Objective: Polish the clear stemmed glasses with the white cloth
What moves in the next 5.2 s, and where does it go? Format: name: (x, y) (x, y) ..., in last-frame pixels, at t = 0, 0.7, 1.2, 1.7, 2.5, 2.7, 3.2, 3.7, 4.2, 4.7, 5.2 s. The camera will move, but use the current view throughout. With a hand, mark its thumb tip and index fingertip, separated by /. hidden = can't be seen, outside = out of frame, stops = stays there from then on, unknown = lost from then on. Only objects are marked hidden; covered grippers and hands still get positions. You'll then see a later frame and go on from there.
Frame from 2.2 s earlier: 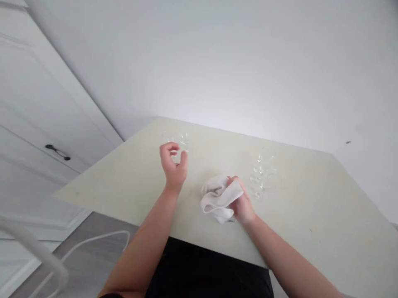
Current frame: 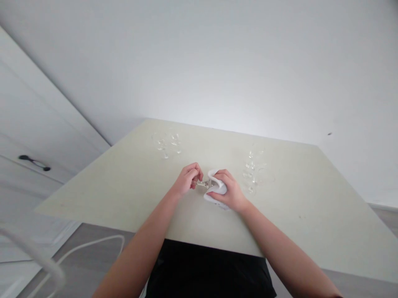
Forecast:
white cloth: (216, 188) (219, 189) (221, 190) (218, 187) (218, 189) (220, 195) (219, 187) (220, 199) (218, 201) (219, 199) (218, 206)
clear stemmed glass: (210, 185) (210, 182) (211, 183) (210, 182) (210, 180) (212, 179) (212, 176) (214, 188) (211, 190) (212, 187) (215, 176)
right hand: (208, 195)/(210, 180) (211, 186)/(218, 177) (210, 186)/(218, 177) (209, 194)/(212, 179) (210, 189)/(213, 177) (214, 181)/(217, 177) (222, 179)/(218, 166) (211, 190)/(214, 189) (210, 193)/(214, 194) (213, 190)/(215, 188) unknown

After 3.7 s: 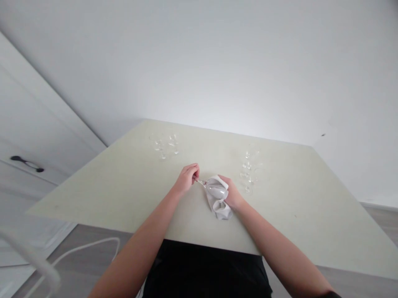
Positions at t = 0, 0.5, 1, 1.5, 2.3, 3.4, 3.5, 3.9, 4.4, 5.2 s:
white cloth: (218, 199) (216, 201) (216, 199) (215, 205) (214, 216) (215, 219) (222, 227) (225, 226) (210, 191) (206, 215)
clear stemmed glass: (211, 188) (209, 189) (209, 186) (212, 176) (206, 185) (209, 184) (208, 188) (211, 185) (196, 164) (226, 154)
left hand: (200, 168)/(197, 177) (199, 167)/(196, 177) (200, 165)/(197, 176) (201, 166)/(197, 175) (202, 188)/(209, 174) (206, 193)/(216, 175) (203, 195)/(217, 177) (205, 191)/(217, 177) (192, 168)/(195, 151) (235, 156)/(228, 140)

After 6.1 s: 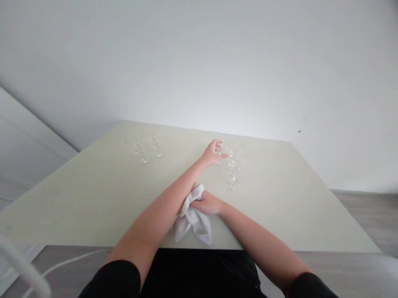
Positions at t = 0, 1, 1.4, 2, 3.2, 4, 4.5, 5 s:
white cloth: (192, 217) hidden hidden (204, 192) (205, 191) (203, 191) (204, 194) (200, 186)
clear stemmed glass: (141, 151) (141, 151) (137, 151) (198, 179) (200, 174) (199, 176) (199, 177) (195, 174)
left hand: (228, 157)/(222, 143) (150, 150)/(129, 146) (148, 151)/(132, 150) (196, 185)/(198, 171) (191, 170)/(190, 175) (186, 166)/(186, 176) (187, 170)/(186, 177) (181, 160)/(180, 168)

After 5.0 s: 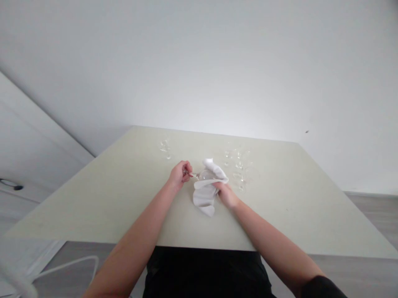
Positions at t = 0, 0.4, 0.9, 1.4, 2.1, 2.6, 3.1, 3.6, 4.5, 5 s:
white cloth: (208, 188) (210, 191) (213, 199) (214, 201) (214, 201) (211, 190) (208, 203) (213, 212) (209, 202) (206, 201)
clear stemmed glass: (204, 175) (203, 182) (206, 187) (205, 189) (205, 186) (215, 178) (204, 178) (203, 182) (206, 177) (199, 172)
left hand: (189, 162)/(188, 170) (192, 162)/(190, 173) (192, 162)/(192, 177) (192, 161)/(191, 176) (192, 161)/(191, 177) (206, 172)/(201, 178) (204, 184)/(203, 169) (197, 184)/(210, 172) (204, 184)/(209, 173) (194, 178)/(205, 169)
right hand: (213, 181)/(207, 173) (204, 186)/(203, 179) (204, 190)/(203, 185) (204, 192)/(202, 186) (204, 192)/(205, 179) (204, 179)/(201, 179) (199, 194)/(198, 191) (199, 201)/(201, 207) (202, 191)/(199, 191) (202, 191)/(200, 190)

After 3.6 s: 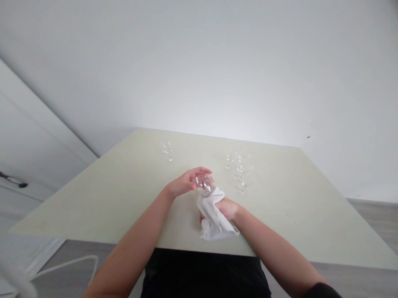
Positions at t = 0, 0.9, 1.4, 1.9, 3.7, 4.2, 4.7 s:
white cloth: (214, 215) (210, 205) (206, 204) (204, 200) hidden hidden (201, 221)
clear stemmed glass: (205, 185) (207, 180) (200, 175) (199, 170) (217, 182) (222, 181) (227, 172)
left hand: (198, 187)/(211, 175) (205, 187)/(211, 176) (196, 181)/(206, 172) (199, 179)/(202, 162) (220, 194)/(225, 183) (222, 198)/(226, 181) (220, 187)/(222, 176)
right hand: (200, 204)/(201, 209) (203, 194)/(201, 193) (203, 194)/(201, 193) (202, 191)/(202, 190) unknown

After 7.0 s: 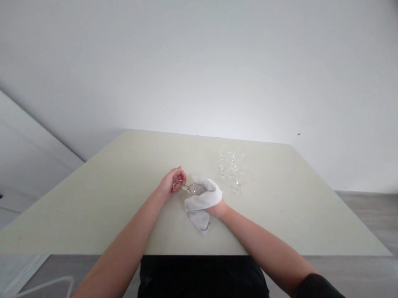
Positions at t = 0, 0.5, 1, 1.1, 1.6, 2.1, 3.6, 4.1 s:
white cloth: (201, 202) (200, 201) (199, 197) (198, 197) (196, 194) (199, 190) hidden hidden
clear stemmed glass: (193, 190) (196, 188) (194, 186) (194, 185) (190, 181) (192, 180) (194, 178) (193, 175)
left hand: (183, 167)/(184, 180) (180, 173)/(178, 185) (186, 176)/(181, 185) (183, 174)/(179, 186) (172, 166)/(173, 180) (177, 164)/(179, 178) (180, 171)/(181, 179) (179, 170)/(177, 177)
right hand: (192, 205)/(196, 181) (194, 195)/(197, 183) (200, 184)/(198, 181) (197, 186)/(196, 182) (191, 190)/(193, 186) (190, 192)/(192, 180) unknown

